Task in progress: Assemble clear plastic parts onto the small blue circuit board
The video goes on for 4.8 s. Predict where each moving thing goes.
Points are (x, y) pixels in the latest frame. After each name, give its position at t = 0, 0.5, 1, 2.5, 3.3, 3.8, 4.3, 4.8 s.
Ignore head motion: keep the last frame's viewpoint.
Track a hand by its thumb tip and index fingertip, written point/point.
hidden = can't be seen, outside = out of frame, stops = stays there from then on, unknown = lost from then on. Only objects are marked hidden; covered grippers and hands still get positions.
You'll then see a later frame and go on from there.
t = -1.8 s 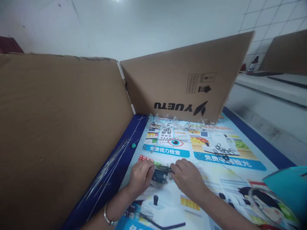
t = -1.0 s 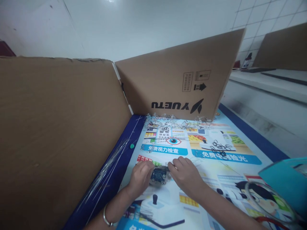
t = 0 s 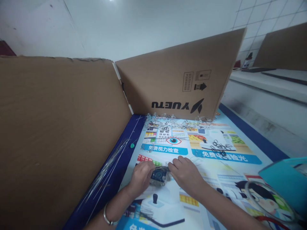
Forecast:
left hand: (152, 170)/(156, 170) (153, 169)/(157, 169) (151, 171)/(157, 170) (147, 162)/(148, 165) (152, 169)/(156, 170) (157, 170)/(160, 175) (155, 167)/(157, 171) (154, 166)/(155, 168)
right hand: (172, 168)/(171, 169) (173, 168)/(172, 169) (172, 172)/(172, 170) (163, 177)/(166, 175) (165, 173)/(164, 171) (164, 175)/(165, 175) (165, 174)/(165, 175) (166, 172)/(165, 172)

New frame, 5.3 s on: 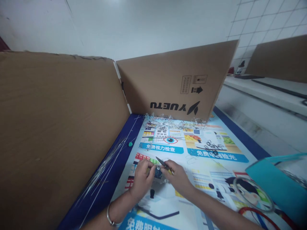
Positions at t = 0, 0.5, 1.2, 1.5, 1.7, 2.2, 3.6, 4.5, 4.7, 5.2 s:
right hand: (163, 168)/(162, 169) (160, 171)/(162, 173) (163, 170)/(164, 171) (163, 170)/(163, 172) (161, 174)/(161, 176) (161, 175)/(162, 174) (165, 171)/(164, 168) (166, 171)/(165, 170) stops

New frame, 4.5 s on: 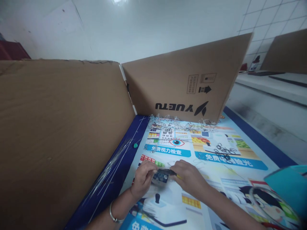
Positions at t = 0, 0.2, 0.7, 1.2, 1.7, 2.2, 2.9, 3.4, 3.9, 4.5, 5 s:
left hand: (154, 171)/(158, 172) (154, 171)/(157, 171) (154, 170)/(157, 170) (155, 173)/(159, 173) (155, 176)/(159, 177) (155, 177)/(159, 178) (154, 173)/(158, 174) (152, 167)/(154, 169) (153, 170)/(155, 173) (155, 172)/(158, 174) (156, 173)/(159, 175)

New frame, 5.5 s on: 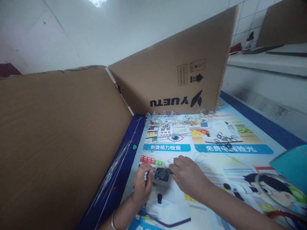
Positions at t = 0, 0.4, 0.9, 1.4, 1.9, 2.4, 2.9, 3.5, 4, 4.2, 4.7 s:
yellow-handled pliers: (169, 171) (169, 171) (169, 171) (169, 171) (170, 172) (174, 160) (179, 157) (191, 161) (193, 163) (189, 160) (171, 166)
silver wire ornament: (158, 177) (158, 177) (158, 176) (158, 177) (159, 176) (161, 170) (159, 166) (158, 166) (159, 167) (158, 167) (161, 174)
left hand: (151, 172)/(153, 173) (152, 172)/(153, 173) (152, 172)/(153, 173) (152, 173)/(154, 174) (152, 174)/(154, 175) (148, 165)/(150, 168) (143, 157)/(144, 162) (143, 158)/(145, 162) (144, 159)/(145, 163) (146, 161)/(148, 164) (153, 173)/(159, 167)
right hand: (172, 174)/(172, 173) (172, 173)/(173, 173) (172, 174)/(173, 172) (172, 175)/(172, 174) (172, 176)/(172, 174) (174, 162)/(174, 163) (180, 160)/(181, 159) (192, 164)/(193, 161) (196, 166)/(199, 167) (187, 164)/(190, 163) (170, 170)/(173, 171)

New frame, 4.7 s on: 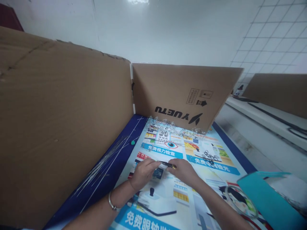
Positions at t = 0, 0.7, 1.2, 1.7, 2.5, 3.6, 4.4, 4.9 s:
silver wire ornament: (162, 169) (161, 174) (159, 170) (159, 176) (160, 168) (159, 169) stops
left hand: (155, 167)/(161, 164) (154, 166)/(160, 169) (153, 159)/(153, 164) (156, 163)/(155, 167) (155, 160)/(156, 160) (154, 161)/(155, 161) (155, 163)/(156, 166) (153, 162)/(153, 166)
right hand: (169, 168)/(170, 170) (170, 171)/(172, 173) (173, 166)/(173, 164) (172, 169)/(170, 165) (172, 168)/(170, 166) stops

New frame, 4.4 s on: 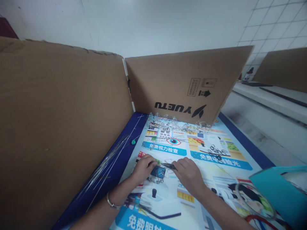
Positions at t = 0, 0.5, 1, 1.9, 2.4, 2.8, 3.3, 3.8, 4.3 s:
yellow-handled pliers: (171, 166) (170, 167) (169, 168) stops
silver wire ornament: (161, 171) (159, 172) (157, 176) stops

